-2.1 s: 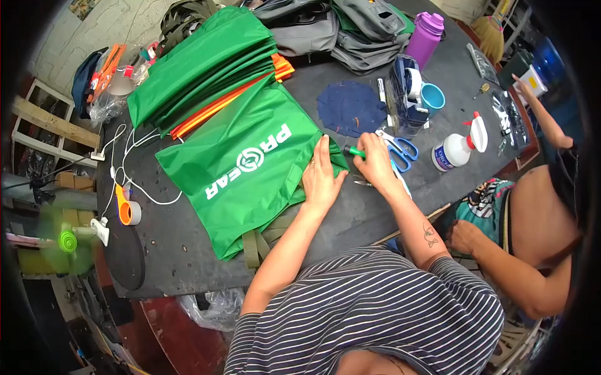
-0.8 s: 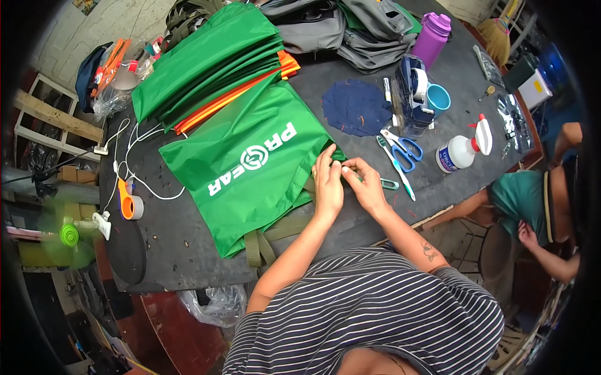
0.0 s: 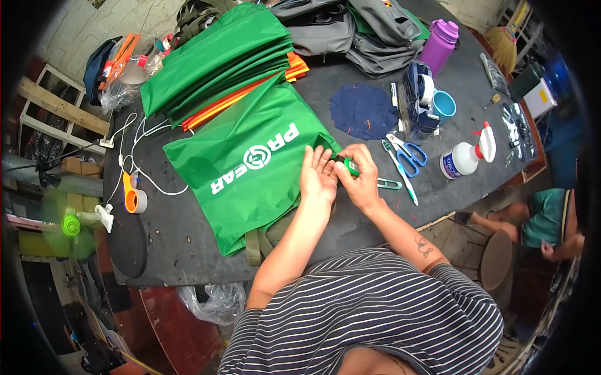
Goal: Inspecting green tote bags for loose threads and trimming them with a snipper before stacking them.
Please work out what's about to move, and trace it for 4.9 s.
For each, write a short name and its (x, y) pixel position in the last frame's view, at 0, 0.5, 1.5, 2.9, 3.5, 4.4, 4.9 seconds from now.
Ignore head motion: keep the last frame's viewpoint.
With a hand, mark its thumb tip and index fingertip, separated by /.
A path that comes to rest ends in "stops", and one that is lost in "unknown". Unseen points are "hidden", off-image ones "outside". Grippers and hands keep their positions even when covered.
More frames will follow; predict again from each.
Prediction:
green lighter: (349, 166) (341, 178) (338, 174) (337, 179) (336, 178) (358, 171) (335, 159)
left hand: (305, 146)/(321, 147) (299, 145)/(307, 146) (304, 152)/(311, 145) (292, 155)/(302, 157) (292, 159)/(304, 160) (285, 156)/(295, 143) (327, 160)/(324, 147)
right hand: (336, 163)/(343, 156) (331, 182)/(332, 161) (327, 174)/(333, 167) (329, 178)/(332, 176) (327, 177)/(330, 176) (349, 170)/(358, 165) (330, 166)/(325, 150)

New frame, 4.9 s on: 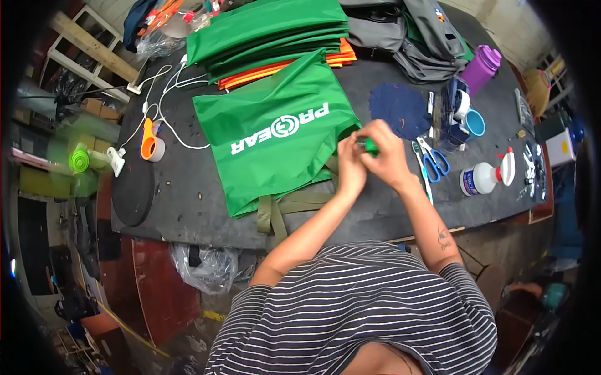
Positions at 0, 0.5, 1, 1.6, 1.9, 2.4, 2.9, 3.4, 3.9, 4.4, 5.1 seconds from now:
green PROGEAR tote bag: (284, 129) (288, 127) (297, 120) (300, 127) stops
green lighter: (368, 145) (329, 127) (353, 103) (310, 180) (308, 181) (309, 176) (314, 163) (389, 137) (411, 160) stops
green thread snipper: (403, 180) (403, 180) (403, 180) (403, 180) (403, 180) (403, 180) (403, 180) (414, 178) (425, 177) (292, 167) (288, 171)
left hand: (358, 147)/(357, 134) (317, 202)/(320, 189) (258, 186)/(241, 177) (281, 184)/(271, 167) (280, 178)/(271, 165) (274, 178)/(272, 167) (273, 192)/(274, 176) (280, 187)/(275, 180) (260, 172)/(265, 172) (268, 170)/(272, 171) (268, 175)/(271, 176)
right hand: (362, 151)/(361, 134) (338, 130)/(323, 122) (356, 109)/(352, 94) (303, 186)/(311, 174) (304, 186)/(310, 175) (297, 178)/(309, 168) (301, 174)/(313, 169) (385, 140)/(393, 128) (426, 170)/(425, 169) (301, 173)/(296, 161) (294, 174)/(292, 165)

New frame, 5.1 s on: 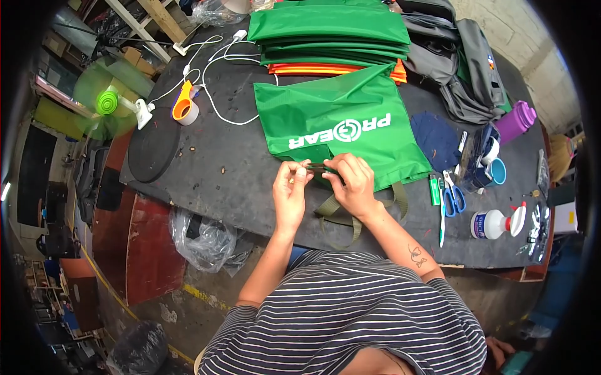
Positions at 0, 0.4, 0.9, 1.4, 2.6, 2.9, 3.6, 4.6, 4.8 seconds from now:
green thread snipper: (322, 169) (332, 166) (338, 157) (338, 157) (388, 148) (430, 219) (424, 219) stops
left hand: (302, 168)/(304, 169) (297, 168)/(300, 170) (292, 172)/(296, 177) (293, 171)/(297, 177) (298, 189)/(299, 190) (266, 205)/(263, 201) (310, 172)/(319, 172) (318, 151)/(331, 150) (322, 147)/(335, 146)
right hand: (328, 174)/(329, 164) (331, 170)/(336, 159) (331, 163)/(336, 153) (335, 161)/(341, 152) (381, 151)/(384, 141) (424, 216)/(429, 211) (435, 178)/(441, 176) (325, 186)/(325, 183) (328, 201)/(334, 198)

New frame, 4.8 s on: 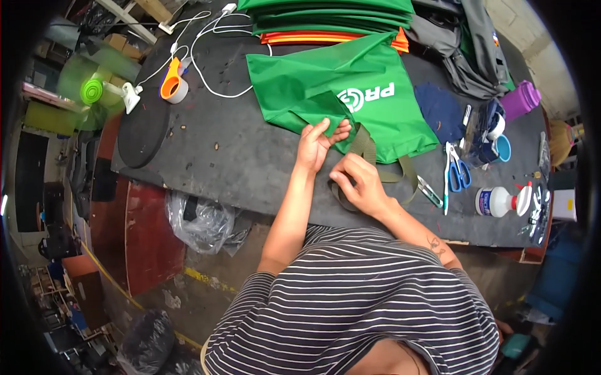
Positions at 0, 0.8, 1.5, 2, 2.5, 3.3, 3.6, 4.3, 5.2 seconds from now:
green PROGEAR tote bag: (346, 103) (347, 94) (349, 102) (349, 95) (350, 94) (355, 96) (367, 96) (343, 94) (343, 94)
left hand: (324, 119)/(337, 118) (334, 119)/(346, 115) (301, 122)/(317, 122) (298, 117)/(307, 112) (298, 116)/(311, 110) (307, 108)/(325, 104) (310, 106)/(330, 101) (294, 148)/(298, 138) (266, 167)/(251, 154)
right hand: (332, 176)/(338, 173) (356, 176)/(356, 176) (544, 235)/(542, 230) (550, 269)/(551, 253) unknown

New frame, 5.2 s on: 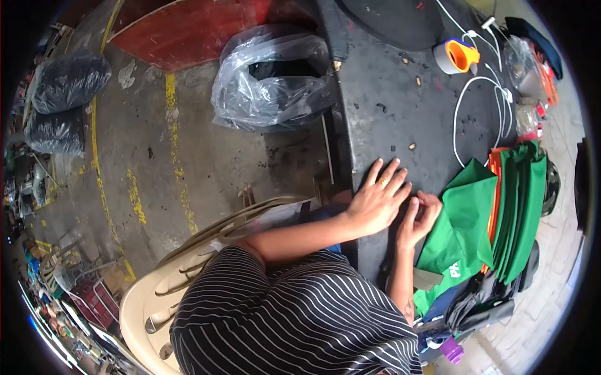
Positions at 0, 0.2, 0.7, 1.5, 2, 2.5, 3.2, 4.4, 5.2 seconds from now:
left hand: (397, 206)/(405, 184) (400, 205)/(405, 184) (402, 203)/(406, 183) (397, 189)/(404, 174) (390, 154)/(398, 150) (387, 157)/(391, 150) (362, 223)/(382, 221) (378, 231)/(397, 230) unknown
right hand: (412, 198)/(415, 196) (412, 193)/(413, 190) (413, 193)/(417, 186) (430, 234)/(428, 228) (431, 276)/(432, 272) (405, 265)/(405, 263) (409, 315)/(415, 290) (392, 324)/(397, 328) (373, 317)/(380, 324)

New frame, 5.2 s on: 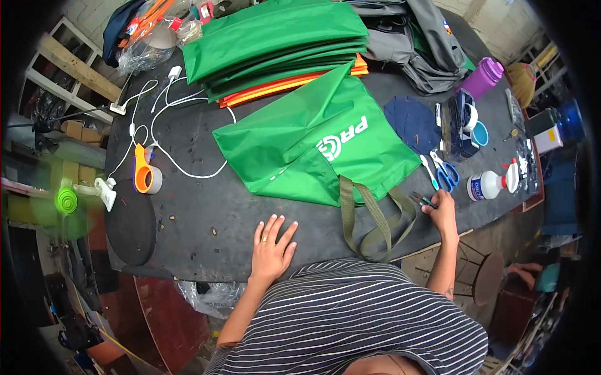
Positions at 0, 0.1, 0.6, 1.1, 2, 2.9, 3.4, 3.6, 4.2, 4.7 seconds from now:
green thread snipper: (424, 201) (425, 202) (422, 202) (422, 202) (422, 202) (429, 226) stops
right hand: (425, 211)/(435, 202) (425, 212)/(434, 203) (423, 212)/(431, 202) (423, 213)/(431, 204) (422, 211)/(430, 204) (421, 210)/(408, 189) (402, 206)/(390, 192) (393, 204)/(381, 188) (375, 224)/(359, 213) (269, 265)/(250, 248)

